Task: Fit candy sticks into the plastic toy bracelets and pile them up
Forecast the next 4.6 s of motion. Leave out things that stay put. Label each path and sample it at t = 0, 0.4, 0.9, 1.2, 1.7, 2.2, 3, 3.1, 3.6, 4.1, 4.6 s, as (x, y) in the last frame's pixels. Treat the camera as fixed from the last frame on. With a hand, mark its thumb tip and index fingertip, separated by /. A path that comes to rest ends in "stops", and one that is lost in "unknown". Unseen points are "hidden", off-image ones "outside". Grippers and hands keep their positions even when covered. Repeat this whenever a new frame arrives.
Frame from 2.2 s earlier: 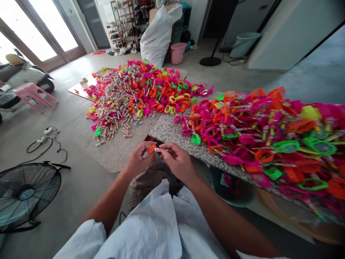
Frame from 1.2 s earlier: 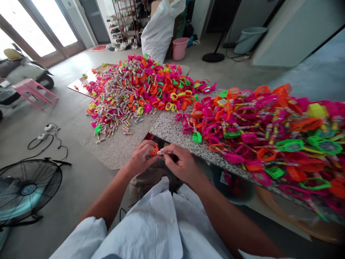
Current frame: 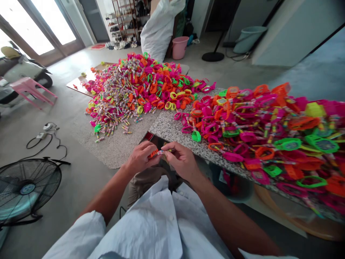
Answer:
orange toy bracelet: (153, 154) (154, 150) (154, 154) (155, 153) (246, 82) (232, 86) stops
wrapped candy stick: (163, 152) (164, 149) (165, 151) (164, 150) (237, 92) hidden hidden hidden hidden hidden hidden
yellow toy bracelet: (140, 109) (140, 109) (140, 109) (140, 109) (140, 109) (137, 108) (127, 123) (132, 127) (149, 135) (145, 135) (152, 138)
wrapped candy stick: hidden hidden hidden hidden hidden hidden (148, 129) (153, 129) (161, 136) (158, 139) (167, 137)
left hand: (161, 156)/(159, 152) (161, 152)/(161, 146) (161, 155)/(162, 151) (163, 155)/(161, 148) (129, 134)/(130, 129) (140, 114)/(143, 114) (132, 131)/(131, 127) (136, 134)/(134, 129) (149, 138)/(149, 136) (144, 134)/(148, 135) (158, 143)/(154, 136)
right hand: (164, 151)/(162, 151) (165, 149)/(162, 148) (165, 150)/(163, 149) (164, 149)/(162, 148) (234, 92)/(232, 88) (144, 122)/(142, 121) (147, 129)/(150, 129) (151, 131)/(154, 130) (159, 137)/(161, 136) (155, 140)/(154, 138) (165, 136)/(164, 136)

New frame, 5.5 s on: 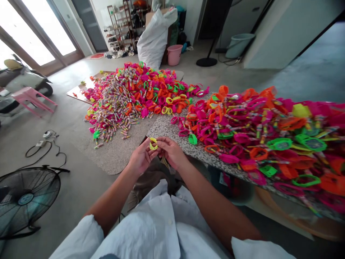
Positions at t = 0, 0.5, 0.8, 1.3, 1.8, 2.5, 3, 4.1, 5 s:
yellow toy bracelet: (153, 144) (157, 147) (151, 146) (153, 144) (153, 151) (155, 152) (155, 154) (227, 92) (227, 92)
yellow toy bracelet: (165, 110) (165, 110) (165, 110) (165, 110) (165, 110) (165, 110) (165, 110) (164, 109) (130, 137)
left hand: (150, 138)/(154, 142) (156, 151)/(153, 141) (153, 150)/(152, 148) (154, 149)/(154, 148) (157, 152)/(156, 151) (159, 153)/(156, 154) (161, 153)/(157, 153) (127, 125)/(127, 122) (127, 136)/(131, 136)
right hand: (156, 142)/(157, 141) (158, 144)/(159, 143) (158, 140)/(161, 140) (158, 146)/(158, 147) (160, 146)/(160, 151) (161, 145)/(160, 151) (163, 143)/(161, 149) (165, 113)/(163, 111) (132, 137)/(132, 136)

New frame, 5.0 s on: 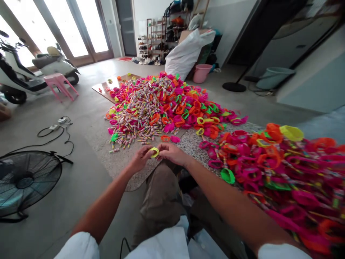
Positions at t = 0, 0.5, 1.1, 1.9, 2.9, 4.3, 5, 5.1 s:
yellow toy bracelet: (154, 152) (143, 163) (157, 167) (187, 176) (186, 178) (188, 181) (194, 183) (197, 184)
wrapped candy stick: hidden hidden (172, 161) (207, 176) (204, 182) (205, 190) stops
left hand: (154, 151)/(155, 151) (145, 163)/(141, 166) (159, 169)/(157, 167) (186, 183)/(182, 178) (182, 182)/(181, 176) (189, 184)/(185, 183) (192, 191)/(191, 192) (193, 191)/(193, 192)
right hand: (159, 153)/(158, 152) (151, 138)/(152, 138) (169, 162)/(169, 161) (205, 177)/(201, 172) (204, 184)/(198, 177) (200, 190)/(197, 187) (201, 190)/(199, 187) (202, 190)/(200, 187)

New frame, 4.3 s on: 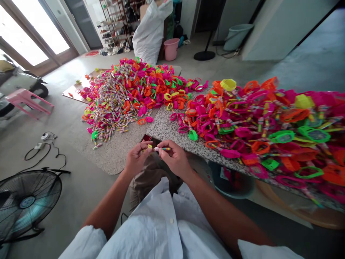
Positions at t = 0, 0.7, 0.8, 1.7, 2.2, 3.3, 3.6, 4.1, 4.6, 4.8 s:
yellow toy bracelet: (149, 147) (152, 146) (153, 146) (155, 148) (155, 149) (155, 150) (154, 152) (169, 129) (230, 81) (228, 82)
wrapped candy stick: (162, 149) (163, 149) (164, 149) (167, 149) (166, 151) (166, 147) (165, 147) (179, 129) hidden hidden
left hand: (151, 149)/(151, 150) (153, 153)/(154, 154) (154, 153)/(155, 154) (157, 152)/(156, 156) (158, 155)/(156, 158) (161, 152)/(156, 149) (158, 153)/(159, 148) (155, 147)/(147, 132) (131, 136)/(130, 131) (124, 134)/(124, 130)
right hand: (158, 150)/(157, 149) (159, 150)/(159, 149) (159, 150)/(159, 148) (163, 149)/(162, 149) (162, 153)/(161, 151) (163, 146)/(162, 149) (161, 146)/(161, 149) (178, 126)/(177, 128) (229, 87)/(232, 86) (186, 100)/(186, 98)

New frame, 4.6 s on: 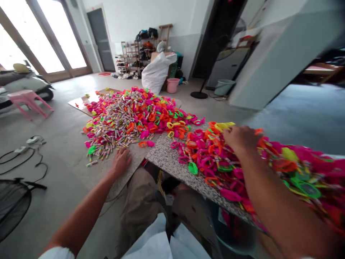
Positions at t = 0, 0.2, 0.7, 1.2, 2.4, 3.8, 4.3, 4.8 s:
pink toy bracelet: (150, 143) (150, 143) (143, 143) (111, 164) (155, 173) (161, 177) (158, 183) (160, 189)
wrapped candy stick: hidden hidden hidden (124, 151) (163, 168) (170, 179) (169, 181) (170, 185)
left hand: (130, 156)/(130, 151) (123, 153)/(124, 149) (124, 161)/(125, 152) (113, 166)/(112, 166) (160, 176)/(155, 175) (158, 182)/(163, 182) (162, 185)/(160, 185) (165, 190)/(158, 193)
right hand: (227, 129)/(230, 128) (189, 132)/(189, 131) (145, 145)/(146, 145) (123, 153)/(123, 152) (161, 172)/(159, 169) (168, 181)/(161, 178) (165, 184)/(163, 185) (167, 186)/(165, 189)

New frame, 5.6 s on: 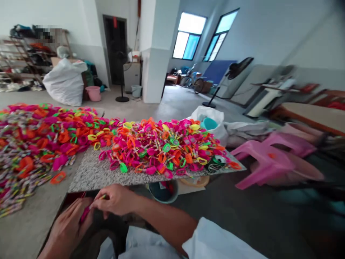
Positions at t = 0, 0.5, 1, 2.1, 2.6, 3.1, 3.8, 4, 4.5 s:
pink toy bracelet: (85, 214) (166, 115) hidden hidden hidden hidden hidden hidden hidden
wrapped candy stick: (99, 200) (171, 116) hidden hidden hidden hidden hidden hidden hidden
orange toy bracelet: (58, 178) (58, 178) (58, 178) (13, 231) (57, 209) (60, 202) (75, 197) (78, 195) (80, 196)
wrapped candy stick: hidden hidden hidden hidden (61, 204) (84, 190) (77, 200) (80, 197) (87, 192)
left hand: (91, 211)/(94, 207) (79, 195)/(75, 182) (49, 195)/(47, 187) outside/(7, 231) (55, 219)/(60, 208) (64, 210)/(72, 203) (67, 209)/(77, 214) (72, 208)/(77, 214) (69, 208)/(77, 205)
right hand: (91, 210)/(92, 209) (166, 118)/(166, 119) (145, 116)/(145, 122) (67, 169)/(71, 168) (56, 214)/(62, 208) (78, 198)/(82, 195) (76, 198)/(79, 197) (80, 195)/(81, 195) (84, 193)/(86, 191)

